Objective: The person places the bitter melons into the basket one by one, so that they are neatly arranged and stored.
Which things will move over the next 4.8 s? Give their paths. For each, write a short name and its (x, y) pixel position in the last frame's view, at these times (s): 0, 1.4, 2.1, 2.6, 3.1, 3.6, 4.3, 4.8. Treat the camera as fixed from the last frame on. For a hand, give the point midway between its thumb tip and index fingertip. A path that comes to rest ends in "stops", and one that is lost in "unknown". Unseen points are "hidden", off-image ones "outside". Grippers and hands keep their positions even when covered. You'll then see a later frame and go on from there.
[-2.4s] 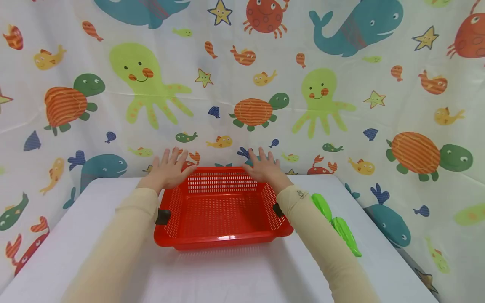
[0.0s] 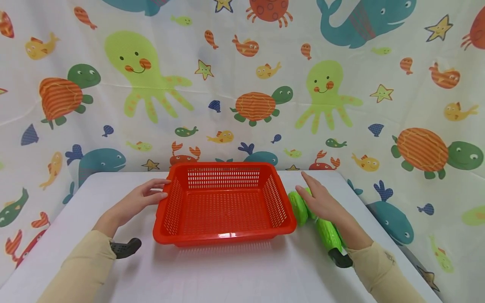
green bitter melon: (350, 232) (350, 232) (346, 233) (347, 230) (341, 206) (309, 183) (274, 174) (258, 170)
right hand: (295, 181) (340, 227) (338, 228) (339, 225) (334, 201) (305, 177) (267, 167) (249, 162)

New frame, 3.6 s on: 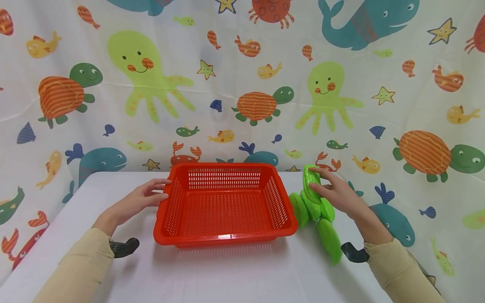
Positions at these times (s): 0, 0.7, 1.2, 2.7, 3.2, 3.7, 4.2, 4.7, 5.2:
green bitter melon: (312, 184) (277, 174) (260, 171) (194, 188) (192, 193) (191, 199) (188, 200) stops
right hand: (306, 178) (268, 168) (251, 163) (182, 184) (180, 189) (179, 195) (178, 197) (177, 195) (180, 190)

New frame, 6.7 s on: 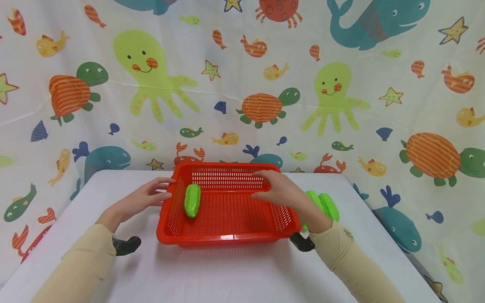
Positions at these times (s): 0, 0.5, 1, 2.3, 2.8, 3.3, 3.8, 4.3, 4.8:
green bitter melon: (334, 244) (334, 244) (334, 244) (334, 244) (334, 244) (330, 236) (313, 199) (281, 178) (266, 172)
right hand: (248, 186) (277, 192) (302, 204) (324, 239) (322, 242) (320, 232) (307, 194) (276, 172) (259, 167)

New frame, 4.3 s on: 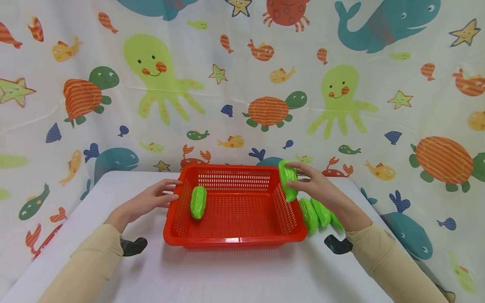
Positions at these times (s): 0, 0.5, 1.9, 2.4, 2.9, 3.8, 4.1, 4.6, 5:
green bitter melon: (288, 180) (272, 174) (238, 184) (229, 192) (223, 199) (219, 203) (215, 205) stops
right hand: (282, 174) (265, 169) (228, 179) (217, 188) (210, 197) (206, 201) (203, 202) (203, 202) (210, 195)

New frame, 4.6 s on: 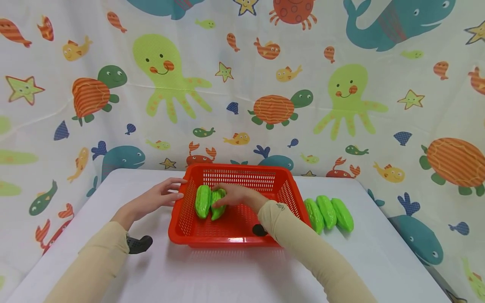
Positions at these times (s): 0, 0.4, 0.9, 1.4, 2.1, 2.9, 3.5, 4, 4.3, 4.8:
right hand: (207, 199) (214, 193) (234, 177) (275, 177) (324, 185) (339, 204) (336, 209) (334, 211) (336, 213) (339, 210)

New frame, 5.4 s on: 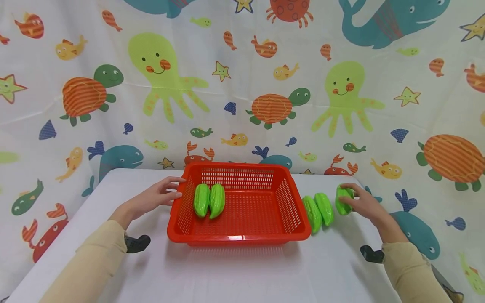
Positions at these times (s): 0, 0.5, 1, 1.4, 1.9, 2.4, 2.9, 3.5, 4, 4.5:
green bitter melon: (344, 200) (332, 189) (318, 184) (312, 181) (296, 177) (271, 178) (249, 190) (240, 197) (237, 199) (233, 201)
right hand: (336, 193) (324, 182) (310, 176) (304, 172) (286, 171) (259, 173) (236, 186) (227, 195) (223, 197) (221, 198)

